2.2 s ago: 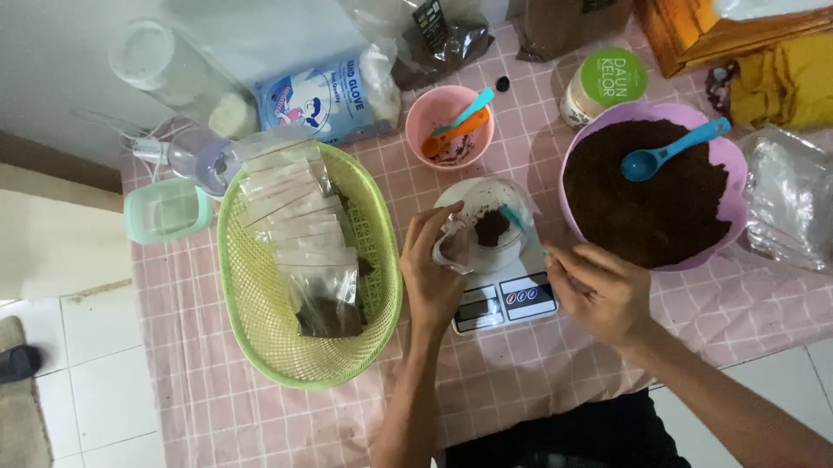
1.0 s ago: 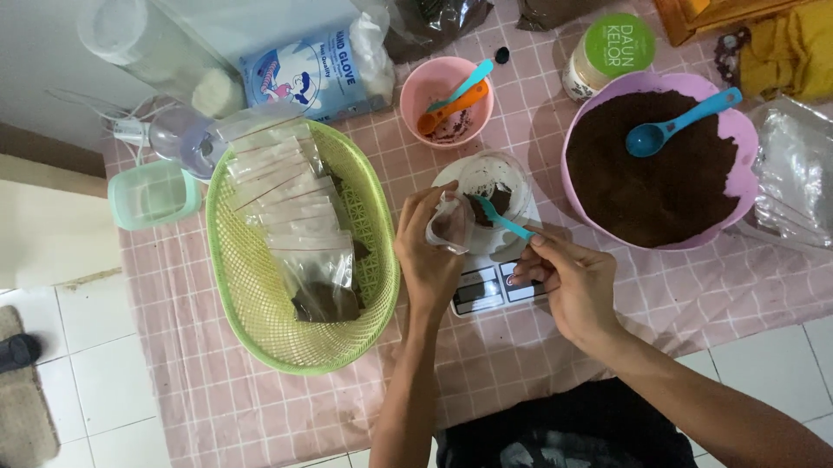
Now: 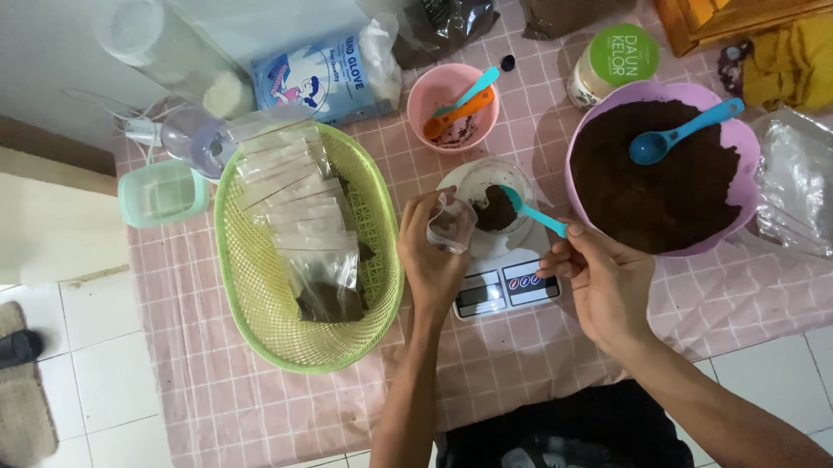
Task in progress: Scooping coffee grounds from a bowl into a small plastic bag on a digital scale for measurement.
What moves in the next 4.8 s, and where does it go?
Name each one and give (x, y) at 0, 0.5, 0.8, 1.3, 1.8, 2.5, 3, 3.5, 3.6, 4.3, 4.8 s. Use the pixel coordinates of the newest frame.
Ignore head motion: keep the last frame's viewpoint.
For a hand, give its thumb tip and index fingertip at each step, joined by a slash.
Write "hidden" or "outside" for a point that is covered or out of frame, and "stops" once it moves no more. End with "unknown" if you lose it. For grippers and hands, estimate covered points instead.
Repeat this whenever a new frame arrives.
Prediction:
small teal plastic spoon: (539, 217) (542, 213) (527, 230) (479, 245) (524, 205) (522, 217) (514, 222) (528, 209) (514, 227) (509, 232) (509, 233)
small clear zip bag: (450, 222) (462, 225) (463, 232) (469, 233) (459, 227) (457, 223) (458, 228) stops
left hand: (465, 209)/(453, 190) (483, 220)/(457, 189) (479, 228)/(460, 195) (489, 234)/(468, 198) (469, 216)/(457, 193) (470, 215)/(463, 191) (463, 215)/(463, 187) (471, 214)/(468, 190) (469, 214)/(468, 188) (470, 215)/(471, 192) (470, 216)/(472, 194)
right hand: (569, 229)/(560, 226) (582, 229)/(570, 216) (569, 241)/(555, 246) (501, 252)/(487, 239) (561, 202)/(549, 196) (540, 217)/(532, 210) (546, 241)/(533, 233) (562, 233)/(545, 227) (550, 240)/(531, 238) (547, 252)/(537, 248) (544, 260)/(527, 248)

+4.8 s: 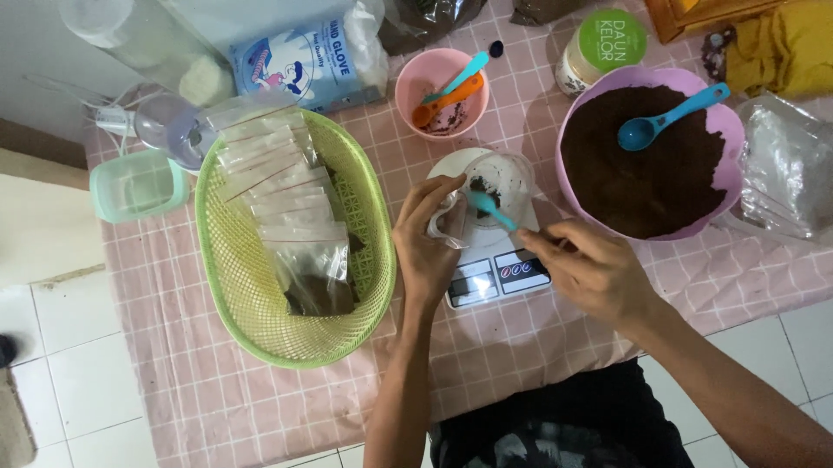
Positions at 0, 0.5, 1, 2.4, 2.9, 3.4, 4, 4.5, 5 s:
small teal plastic spoon: (501, 218) (513, 201) (506, 210) (499, 212) (513, 206) (532, 204) (503, 220) (485, 228) (511, 191)
left hand: (462, 201)/(464, 179) (457, 199)/(459, 176) (460, 201)/(460, 175) (465, 197)/(458, 174) (458, 195)/(446, 171) (468, 202)/(443, 172) (476, 216)/(452, 175) (466, 207)/(453, 181) (452, 199)/(440, 168)
right hand: (536, 245)/(519, 233) (544, 233)/(533, 224) (537, 246)/(525, 238) (518, 231)/(513, 218) (536, 224)/(531, 211) (560, 225)/(554, 208) (529, 231)/(521, 216) (510, 234)/(506, 228) (533, 210)/(524, 202)

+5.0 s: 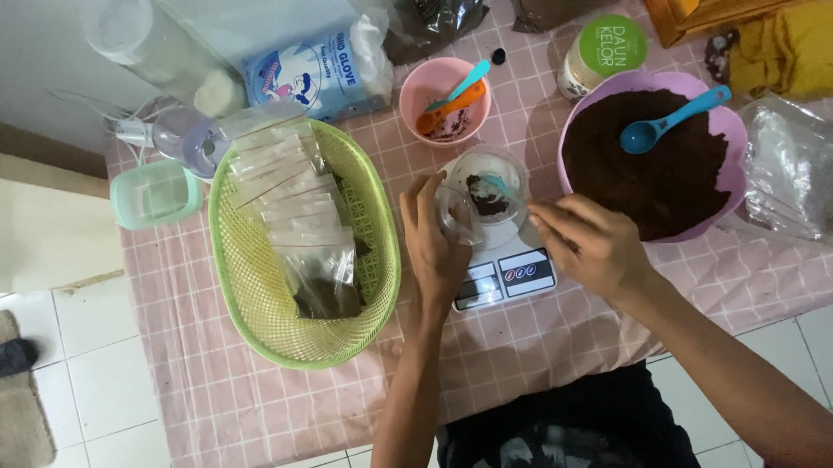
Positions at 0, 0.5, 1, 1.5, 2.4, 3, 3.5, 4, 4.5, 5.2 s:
small teal plastic spoon: (513, 195) (502, 212) (503, 204) (503, 222) (508, 205) (511, 210) (509, 216) (524, 210) (496, 230) (508, 215)
left hand: (455, 203)/(443, 174) (461, 206)/(456, 179) (468, 207)/(465, 181) (466, 205)/(462, 181) (470, 204)/(470, 185) (461, 200)/(459, 179) (455, 199)/(455, 178) (462, 203)/(459, 185) (459, 203)/(457, 182) (449, 195)/(448, 180)
right hand: (535, 214)/(526, 206) (530, 229)/(518, 223) (540, 231)/(527, 222) (540, 242)/(519, 232) (544, 229)/(526, 224) (545, 231)/(527, 222) (535, 237)/(524, 226) (549, 228)/(544, 219) (520, 244)/(511, 232) (529, 231)/(522, 218)

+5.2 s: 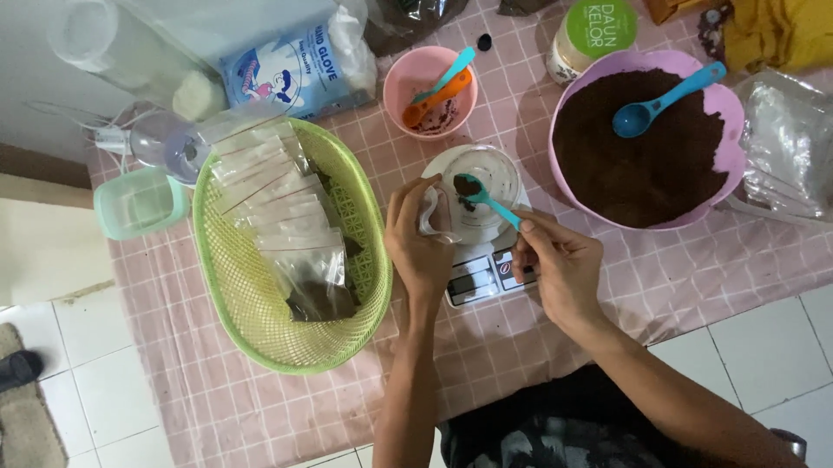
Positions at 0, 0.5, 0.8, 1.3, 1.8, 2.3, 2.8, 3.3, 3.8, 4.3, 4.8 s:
small teal plastic spoon: (500, 209) (516, 216) (496, 221) (463, 229) (520, 184) (511, 204) (512, 201) (514, 208) (518, 204) (521, 214) (525, 208)
small clear zip bag: (436, 213) (443, 216) (444, 219) (447, 220) (446, 215) (452, 222) (455, 224) stops
left hand: (438, 193)/(436, 177) (462, 203)/(437, 181) (471, 213)/(444, 188) (466, 206)/(447, 185) (452, 202)/(437, 174) (464, 205)/(457, 176) (465, 209)/(465, 180) (471, 207)/(471, 177) (471, 208)/(467, 181) stops
right hand: (523, 225)/(515, 212) (552, 230)/(543, 216) (529, 228)/(514, 219) (485, 231)/(473, 225) (545, 187)/(539, 179) (537, 202)/(527, 196) (550, 213)/(530, 197) (544, 212)/(529, 210) (549, 219)/(537, 211) (550, 224)/(540, 218) (548, 218)/(540, 214)

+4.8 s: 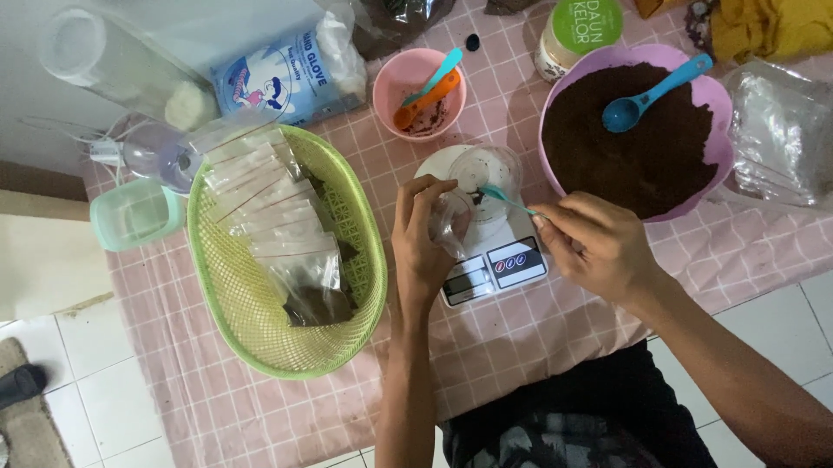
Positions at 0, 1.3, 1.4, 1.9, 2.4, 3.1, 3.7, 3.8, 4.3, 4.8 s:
small teal plastic spoon: (515, 204) (511, 202) (510, 207) (526, 193) (502, 211) (511, 194) (461, 236) (447, 243) (626, 154) (721, 138)
small clear zip bag: (450, 224) (449, 221) (448, 221) (450, 222) (452, 221) (442, 213) (438, 220) (439, 221) (434, 218) (434, 215)
left hand: (463, 205)/(453, 181) (457, 204)/(454, 178) (455, 204)/(454, 179) (462, 204)/(453, 177) (457, 203)/(450, 178) (456, 201)/(429, 172) (459, 204)/(431, 188) (465, 205)/(433, 189) (456, 201)/(430, 187) (460, 198)/(429, 182)
right hand: (538, 214)/(530, 210) (543, 205)/(529, 202) (546, 212)/(533, 209) (548, 208)/(544, 202) (528, 225)/(514, 229) (541, 206)/(536, 219) (493, 246)/(487, 239) (481, 244)/(468, 242) (652, 155)/(646, 153) (740, 143)/(741, 136)

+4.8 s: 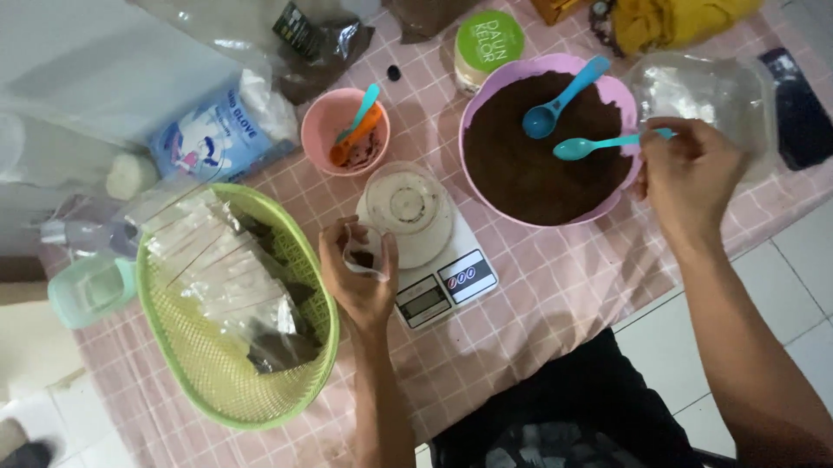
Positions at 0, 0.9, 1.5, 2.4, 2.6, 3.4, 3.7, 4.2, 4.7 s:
small teal plastic spoon: (612, 142) (635, 145) stops
small clear zip bag: (364, 252) (368, 256) (445, 249) (530, 115) (518, 104) (500, 111) (390, 175) (315, 251) (360, 204)
clear plastic cup: (402, 199) (394, 201) (581, 104) (559, 62) (536, 57) (524, 55) (496, 74) (388, 222) (407, 240)
left hand: (387, 232)/(354, 222) (386, 233)/(354, 220) (477, 240)/(451, 214) (556, 112)/(520, 64) (554, 99)/(501, 41) (545, 112)/(472, 35) (446, 158)/(359, 111) (365, 215)/(266, 227) (394, 209)/(333, 178)
right hand: (643, 137)/(642, 131) (412, 239)/(377, 166) (572, 170)/(587, 49) (587, 131)/(532, 22) (576, 90)/(501, 35) (552, 128)/outside (470, 155)/outside (402, 270)/(361, 196) (395, 229)/(373, 198)

